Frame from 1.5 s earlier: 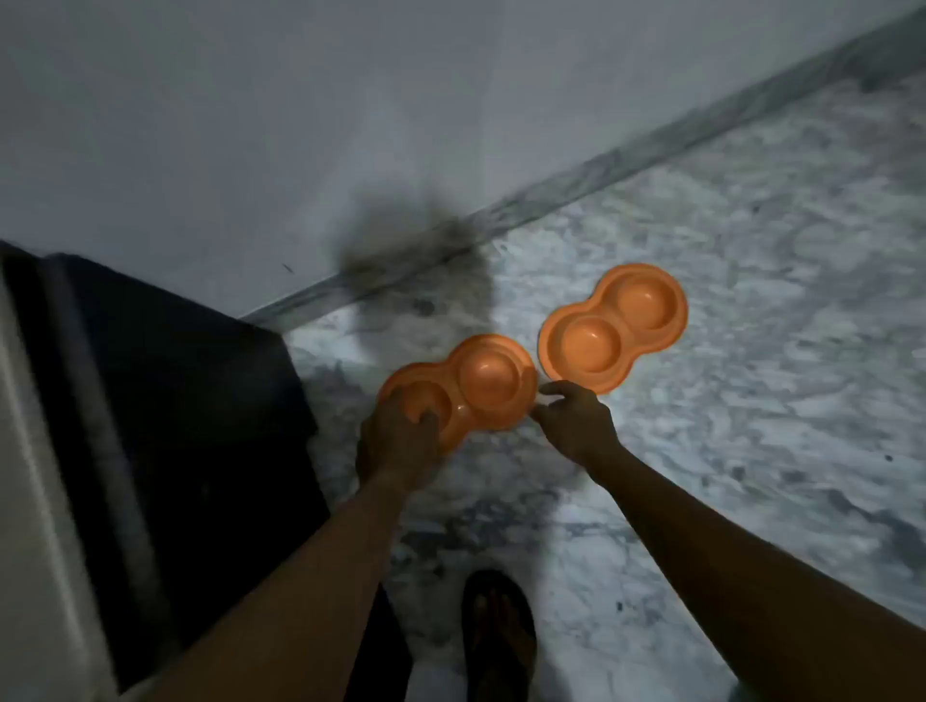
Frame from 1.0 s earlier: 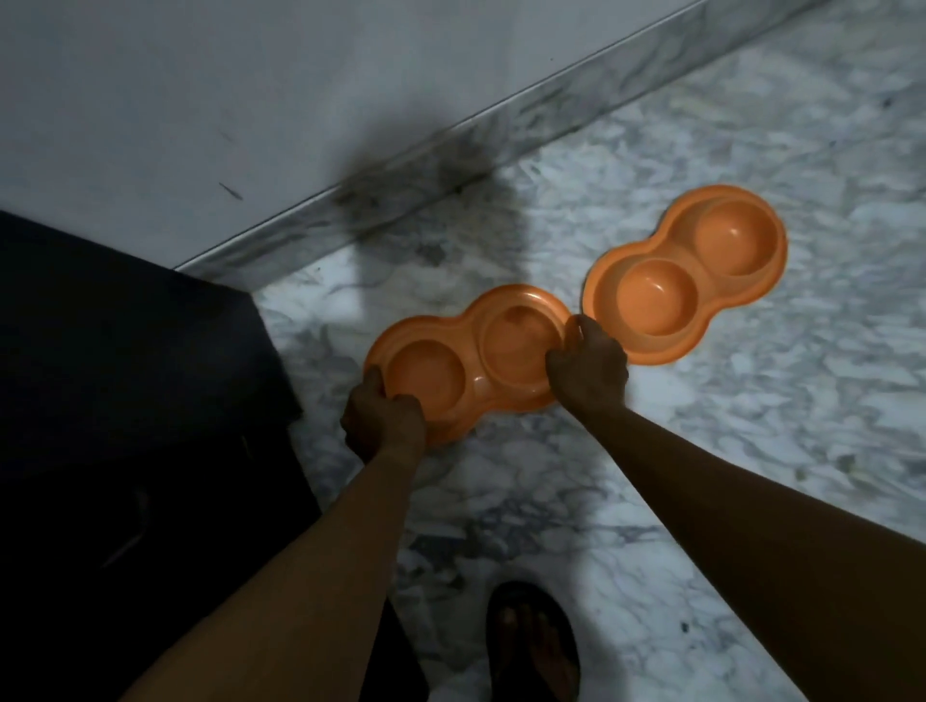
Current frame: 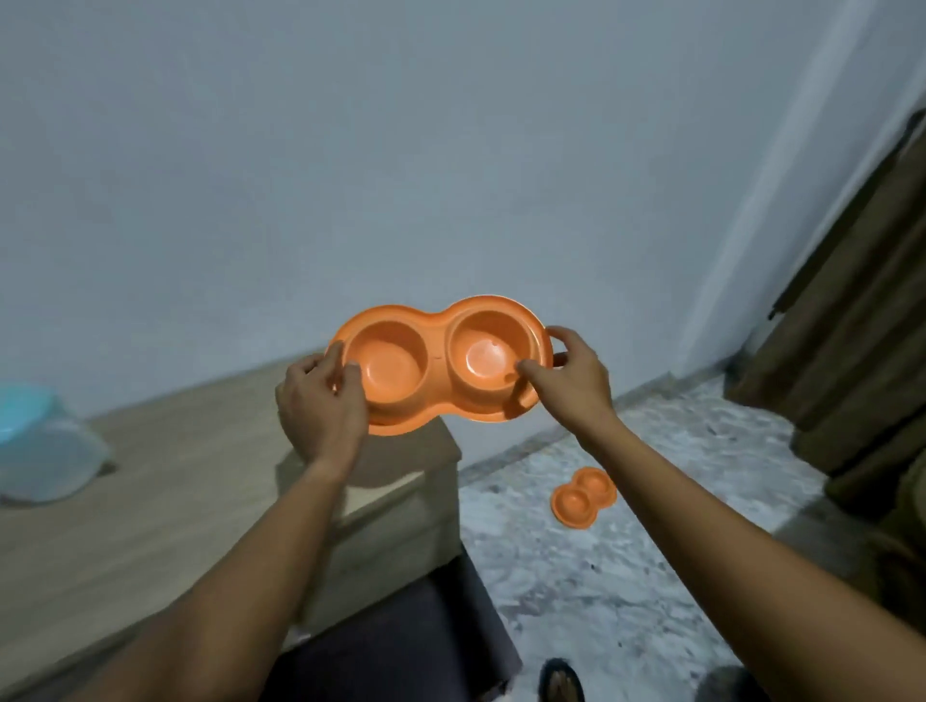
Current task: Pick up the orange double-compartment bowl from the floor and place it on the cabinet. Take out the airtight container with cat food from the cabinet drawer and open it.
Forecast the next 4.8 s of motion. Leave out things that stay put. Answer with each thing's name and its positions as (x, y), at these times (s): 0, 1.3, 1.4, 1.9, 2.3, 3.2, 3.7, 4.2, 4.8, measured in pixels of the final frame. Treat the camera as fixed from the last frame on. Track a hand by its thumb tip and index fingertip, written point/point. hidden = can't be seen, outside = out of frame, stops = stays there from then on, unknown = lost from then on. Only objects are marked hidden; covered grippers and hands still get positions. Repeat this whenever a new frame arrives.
orange double pet bowl: (438, 362) outside stops
left hand: (350, 364)/(342, 345) outside outside outside outside outside outside outside outside
right hand: (520, 363)/(543, 330) outside/(49, 525) outside/(46, 529) outside outside outside outside outside outside

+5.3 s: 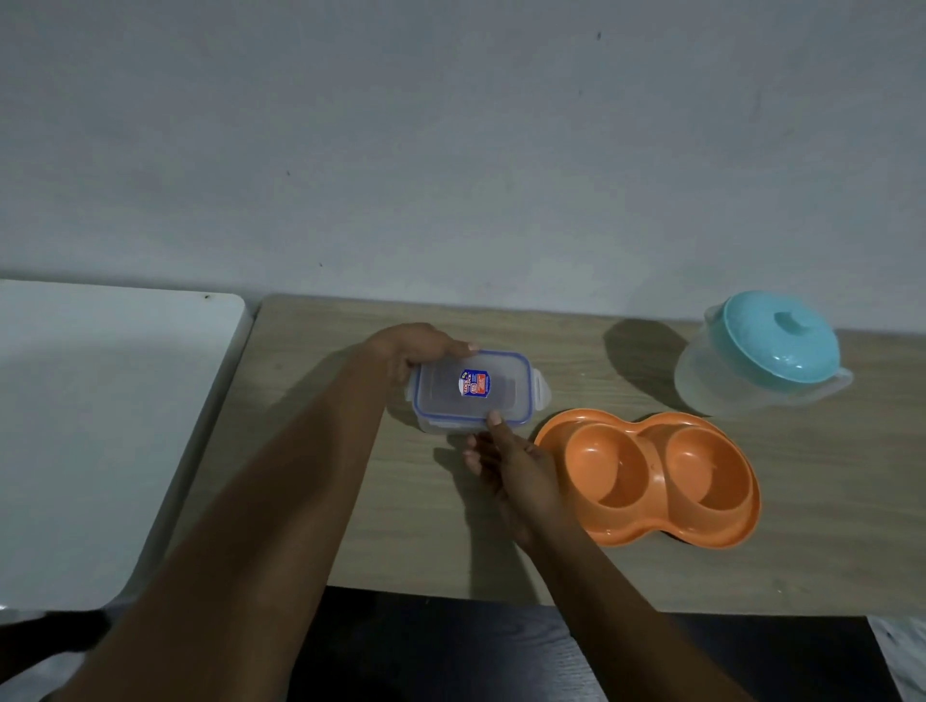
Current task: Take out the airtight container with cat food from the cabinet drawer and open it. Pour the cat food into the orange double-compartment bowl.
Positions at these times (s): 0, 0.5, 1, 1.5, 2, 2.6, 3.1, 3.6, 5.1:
clear plastic food container: (472, 397) (474, 397) (479, 406) (479, 406) (479, 406) (487, 405) (684, 419) (732, 433) (715, 445)
clear blue-rimmed container lid: (473, 385) (474, 385) (479, 386) (461, 468) (443, 505) (428, 500) stops
left hand: (480, 354)/(471, 373) (480, 362)/(471, 376) (490, 348)/(473, 348) (446, 487)/(449, 464) (440, 581)/(464, 545) (473, 503)/(467, 465) (590, 478)/(567, 483) (582, 467)/(568, 472) (580, 466)/(560, 466)
right hand: (489, 419)/(472, 436) (487, 416)/(476, 432) (486, 419)/(476, 442) (527, 452)/(519, 464) (522, 480)/(510, 490) (534, 413)/(532, 384) (723, 439)/(737, 373) (760, 453)/(781, 377) (740, 473)/(759, 388)

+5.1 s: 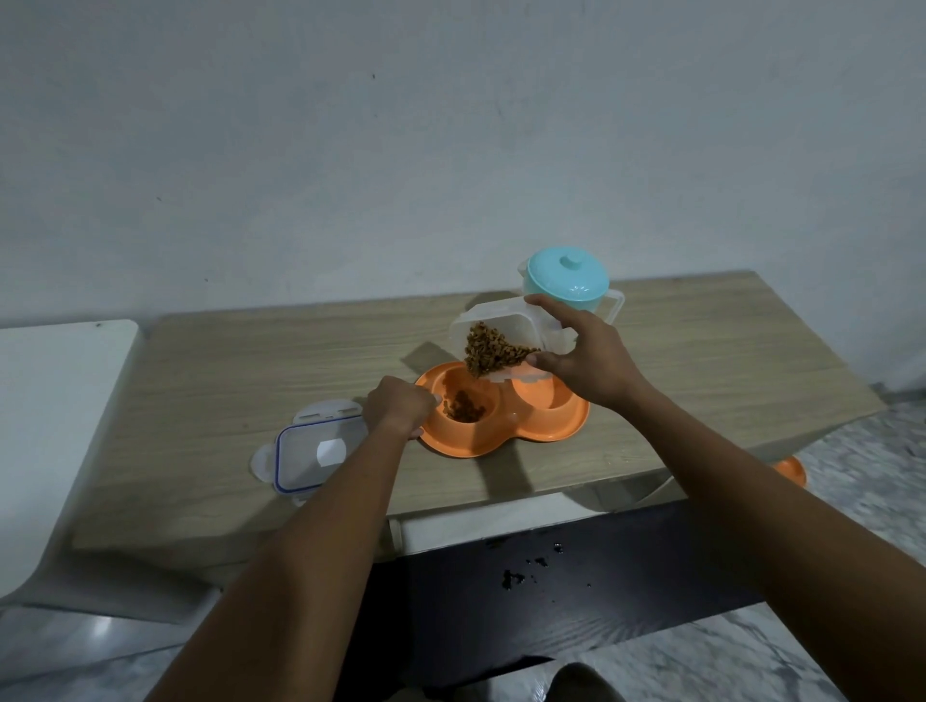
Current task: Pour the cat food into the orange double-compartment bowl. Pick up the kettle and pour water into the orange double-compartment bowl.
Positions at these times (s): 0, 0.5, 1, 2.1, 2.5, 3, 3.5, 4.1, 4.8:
clear plastic food container: (505, 340) (508, 339) (509, 338) (434, 323) stops
clear pitcher with turquoise lid: (566, 284) (566, 284) (566, 284) (566, 284) (566, 284) (570, 296) (639, 312) (657, 346) (663, 342)
left hand: (441, 396)/(428, 402) (442, 397)/(430, 403) (442, 398)/(428, 403) (434, 393)/(422, 400) (513, 402)/(431, 374) (531, 428)/(462, 366) (530, 426)/(461, 366) (524, 427)/(459, 365) (522, 426)/(460, 366)
right hand: (529, 359)/(529, 298) (530, 357)/(533, 294) (531, 358)/(534, 296) (469, 323)/(473, 312) (596, 275)/(602, 262) (596, 273)/(591, 296) (655, 273)/(672, 298) (642, 306)/(684, 321) (650, 303)/(689, 320)

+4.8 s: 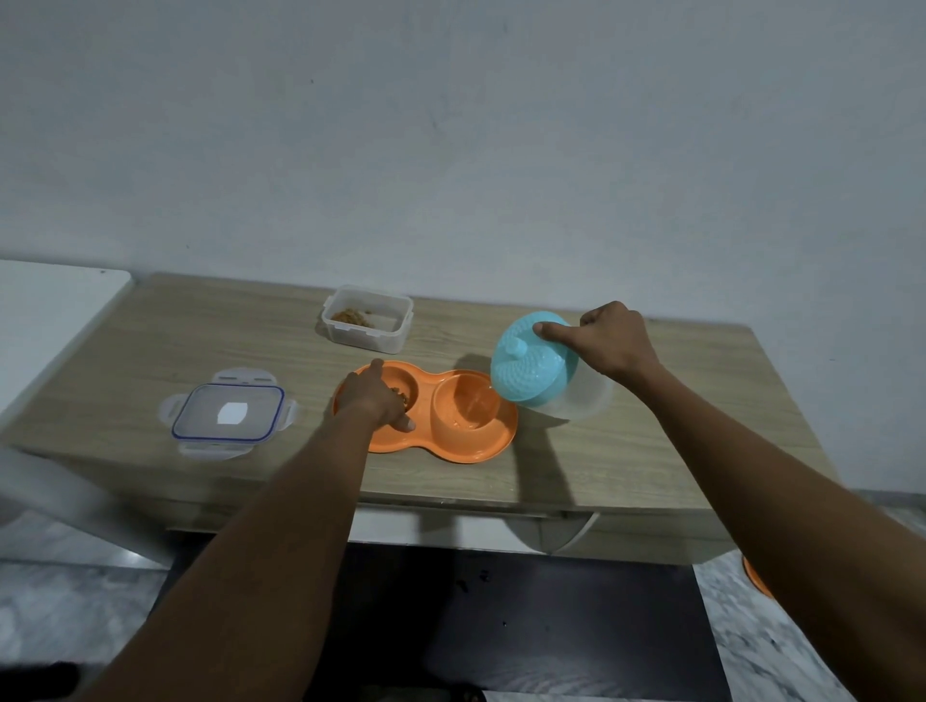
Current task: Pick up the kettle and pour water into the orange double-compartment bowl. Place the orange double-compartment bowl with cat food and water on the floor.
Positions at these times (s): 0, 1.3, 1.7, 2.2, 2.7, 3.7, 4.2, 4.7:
clear pitcher with turquoise lid: (548, 368) (549, 363) (547, 363) (546, 362) (541, 368) (485, 310) stops
left hand: (411, 428)/(373, 359) (410, 429)/(373, 359) (410, 430)/(373, 358) (410, 429)/(372, 359) (411, 431)/(373, 358) (410, 429)/(371, 360) (415, 431)/(374, 359) (358, 390)/(359, 393)
right hand: (539, 325)/(584, 351) (541, 320)/(584, 347) (540, 319)/(586, 344) (538, 320)/(588, 344) (537, 325)/(577, 354) (510, 278)/(529, 310) (512, 367)/(529, 379) (491, 414)/(493, 428)

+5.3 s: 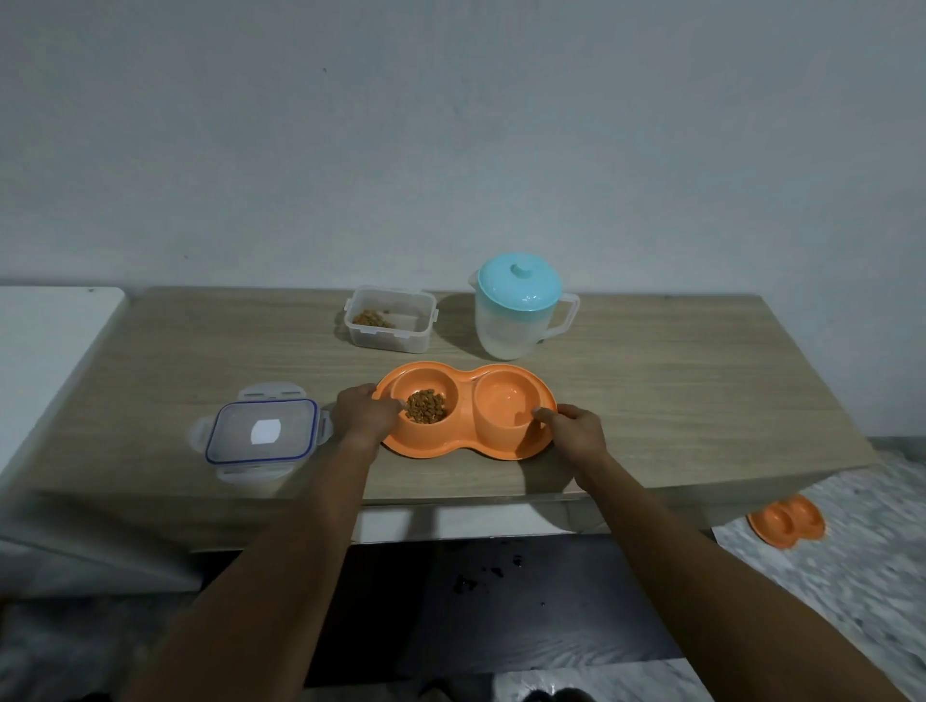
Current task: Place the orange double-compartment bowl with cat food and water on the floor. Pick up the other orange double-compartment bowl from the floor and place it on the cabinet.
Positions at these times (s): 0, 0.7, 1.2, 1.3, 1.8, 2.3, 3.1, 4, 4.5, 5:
orange double pet bowl: (466, 411) (641, 411) outside outside outside outside (701, 519) stops
orange double pet bowl: (787, 521) (787, 521) (787, 521) (787, 521) (787, 521) (787, 521) (787, 521) (784, 515) (783, 517) (854, 459)
left hand: (406, 402)/(379, 394) (593, 402)/(538, 378) outside/(905, 365) outside outside (903, 459)/(889, 447) (680, 521)/(668, 511) (779, 523)/(754, 515) (780, 524)/(754, 511) (852, 464)/(814, 440)
right hand: (536, 410)/(540, 414) (742, 413)/(736, 405) outside outside outside outside (740, 523)/(736, 520) (805, 511)/(811, 509) (822, 518)/(823, 519) (915, 471)/(912, 463)

